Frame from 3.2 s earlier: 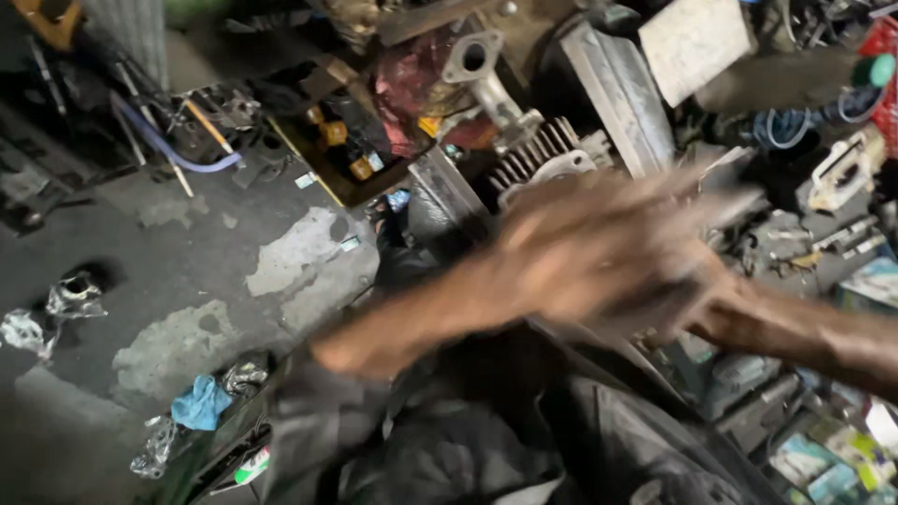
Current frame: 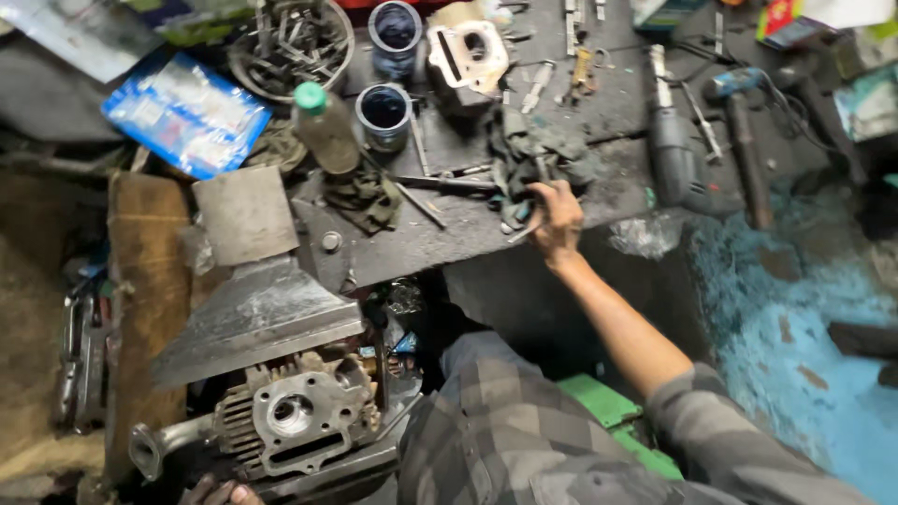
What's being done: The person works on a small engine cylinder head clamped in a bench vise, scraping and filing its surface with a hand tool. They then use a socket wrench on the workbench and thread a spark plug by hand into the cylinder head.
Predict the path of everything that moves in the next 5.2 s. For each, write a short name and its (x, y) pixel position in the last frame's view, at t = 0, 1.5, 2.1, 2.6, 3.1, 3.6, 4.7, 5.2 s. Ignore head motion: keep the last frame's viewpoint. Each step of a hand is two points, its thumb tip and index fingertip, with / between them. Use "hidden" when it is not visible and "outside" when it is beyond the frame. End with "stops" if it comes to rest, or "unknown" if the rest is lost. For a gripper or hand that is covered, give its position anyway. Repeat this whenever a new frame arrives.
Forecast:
small engine valve: (521, 234) (431, 278) (300, 354) (295, 369) (300, 375) (288, 376) (320, 374) (343, 385)
right hand: (538, 194)/(533, 184) (446, 260)/(453, 203) (309, 349)/(328, 344) (314, 362)/(313, 370) (335, 394)/(312, 382) (303, 407)/(303, 376) (337, 392)/(318, 380) (356, 402)/(344, 389)

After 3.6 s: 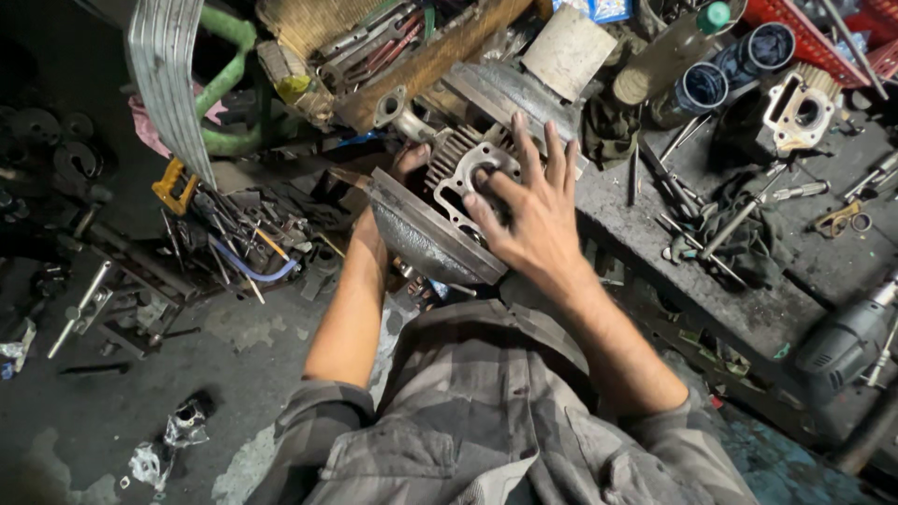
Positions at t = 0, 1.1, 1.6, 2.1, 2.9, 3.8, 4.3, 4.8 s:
small engine valve: (484, 177) (491, 191) (494, 206) (494, 212) (497, 228) (496, 225) hidden hidden
left hand: (423, 153)/(438, 141) (431, 192)/(441, 170) (430, 210)/(437, 186) (428, 211)/(425, 190) (428, 211)/(427, 189) (424, 207)/(428, 191) (424, 203)/(433, 188) (429, 194)/(445, 174)
right hand: (473, 202)/(486, 189) (493, 220)/(490, 201) (499, 237)/(497, 224) (503, 249)/(498, 225) (508, 270)/(501, 244) (506, 265)/(498, 239) (524, 237)/(539, 224) (525, 204)/(543, 195)

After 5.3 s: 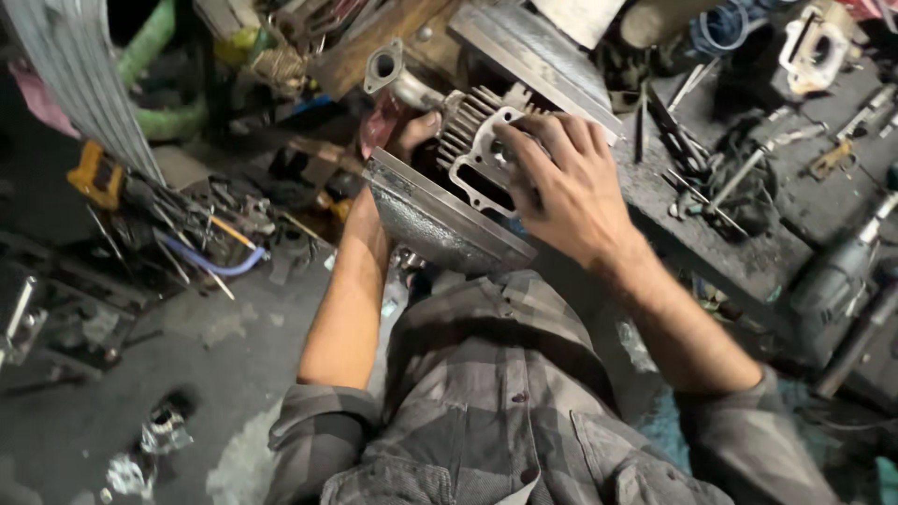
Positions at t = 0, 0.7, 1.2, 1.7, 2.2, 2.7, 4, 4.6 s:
steel T-handle tool: (738, 178) (738, 178) (738, 178) (738, 178) (711, 182) (749, 205) (620, 258) (569, 280)
grey-green rag: (744, 175) (744, 175) (744, 175) (744, 175) (744, 175) (744, 175) (841, 292) (533, 327)
small engine valve: hidden hidden (726, 279) (814, 209) (804, 166) (829, 161) stops
small round cutter head: hidden hidden hidden (748, 152) (745, 153) (806, 193) (665, 276) hidden
left hand: (407, 111)/(427, 88) (403, 92)/(432, 79) (305, 205)/(315, 208) (695, 219)/(681, 208) (692, 202)/(675, 189) (711, 221)/(698, 208) (591, 245)/(570, 250) (570, 278)/(568, 279)
right hand: (519, 175)/(506, 130) (762, 243)/(769, 216) (727, 295)/(728, 282) (806, 207)/(815, 202) (801, 177)/(811, 166) (794, 210)/(814, 182) outside (555, 334)/(552, 299)

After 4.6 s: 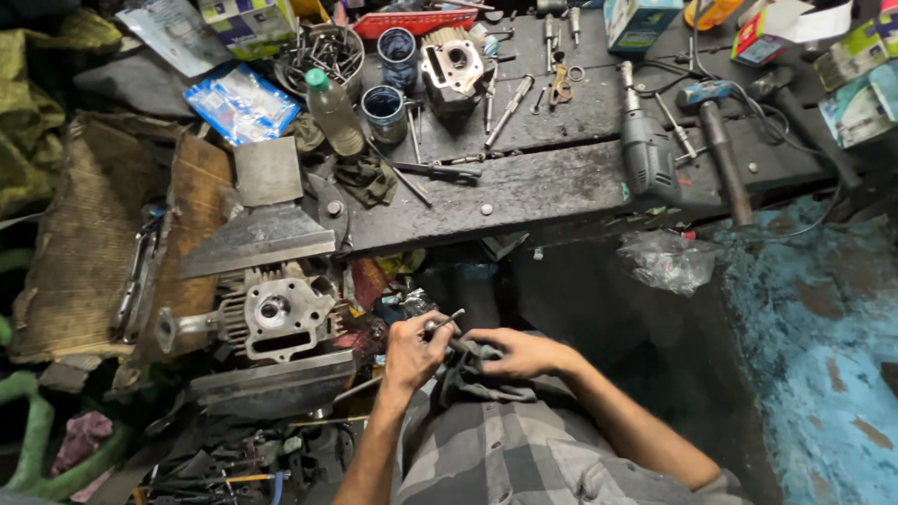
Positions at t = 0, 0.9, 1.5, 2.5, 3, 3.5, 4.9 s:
steel T-handle tool: (436, 330) (524, 277) (479, 321) (500, 376) (480, 431) outside hidden
grey-green rag: (474, 373) (511, 338) (533, 296) (443, 119) (443, 119) (443, 119) hidden
small round cutter head: hidden hidden (509, 313) (520, 355) (493, 404) hidden hidden
left hand: (443, 324)/(448, 324) (516, 270)/(514, 260) (461, 296)/(454, 315) (458, 370)/(474, 376) (449, 443)/(462, 436) outside outside
right hand: (479, 370)/(461, 343) (503, 319)/(486, 305) (540, 299)/(507, 282) (505, 279)/(487, 274) (484, 384)/(501, 387) outside outside

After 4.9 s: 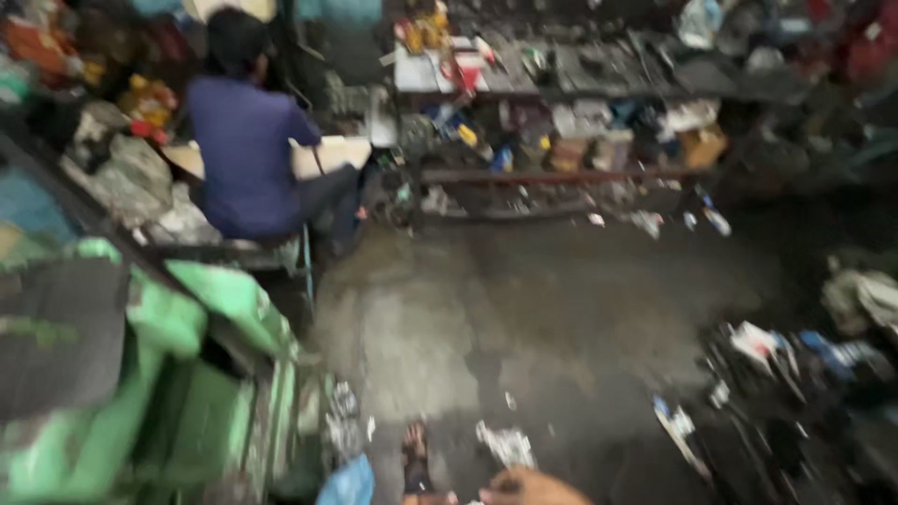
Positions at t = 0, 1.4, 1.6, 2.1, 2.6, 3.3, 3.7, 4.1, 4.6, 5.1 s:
steel T-handle tool: hidden (545, 131) (556, 112) (578, 60) (589, 80) (586, 44) (580, 57) (579, 65) (567, 97) (564, 107)
red-handled pliers: hidden (624, 51) (624, 51) (624, 51) (617, 63) (601, 64) (594, 66) (593, 64) (588, 80) (572, 90)
small round cutter head: hidden (548, 125) (561, 108) (582, 56) (587, 75) (584, 36) (575, 57) (576, 60) (567, 85) (558, 99)
left hand: (454, 459)/(454, 473) (539, 134)/(547, 143) (548, 108)/(558, 117) (574, 57)/(578, 67) (589, 76)/(593, 85) (590, 43)/(582, 43) (584, 58)/(575, 57) (583, 66)/(574, 64) (555, 100)/(567, 99) (559, 107)/(569, 112)
right hand: (492, 485)/(495, 485) (594, 149)/(590, 151) (591, 118)/(589, 122) (617, 48)/(624, 48) (613, 69)/(614, 71) (618, 70)/(599, 69) (617, 69)/(590, 75) (615, 64)/(586, 78) (611, 82)/(577, 88) (579, 101)/(566, 96)

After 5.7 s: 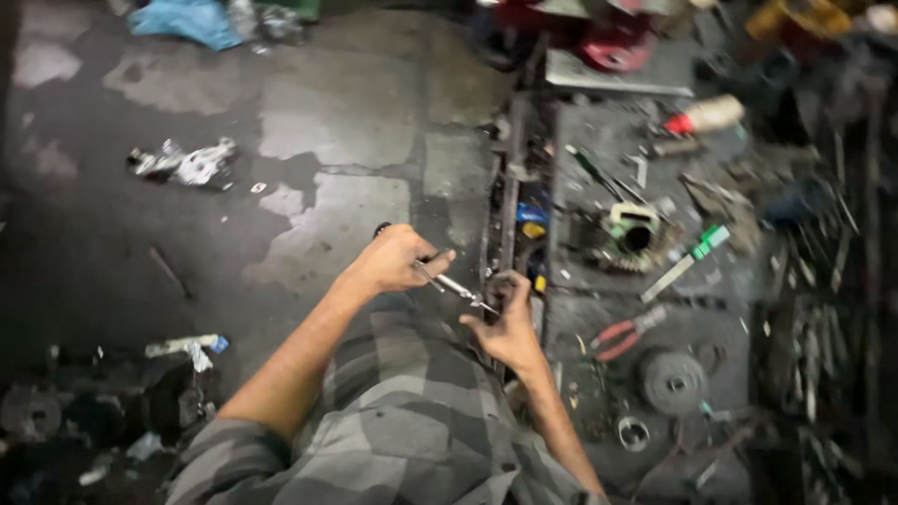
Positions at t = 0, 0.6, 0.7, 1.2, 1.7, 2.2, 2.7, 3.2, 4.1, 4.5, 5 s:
steel T-handle tool: (449, 283) (264, 142) (260, 136) (170, 31) outside outside outside outside outside outside outside
small round cutter head: (476, 300) (289, 139) (306, 144) (218, 36) outside outside outside outside outside outside outside
left hand: (449, 257)/(420, 267) (246, 116)/(237, 144) (221, 94)/(217, 124) outside/(119, 26) outside outside outside outside outside outside outside
right hand: (474, 313)/(492, 288) (334, 175)/(328, 150) (312, 152)/(297, 141) (221, 44)/(205, 32) outside outside outside outside outside outside outside

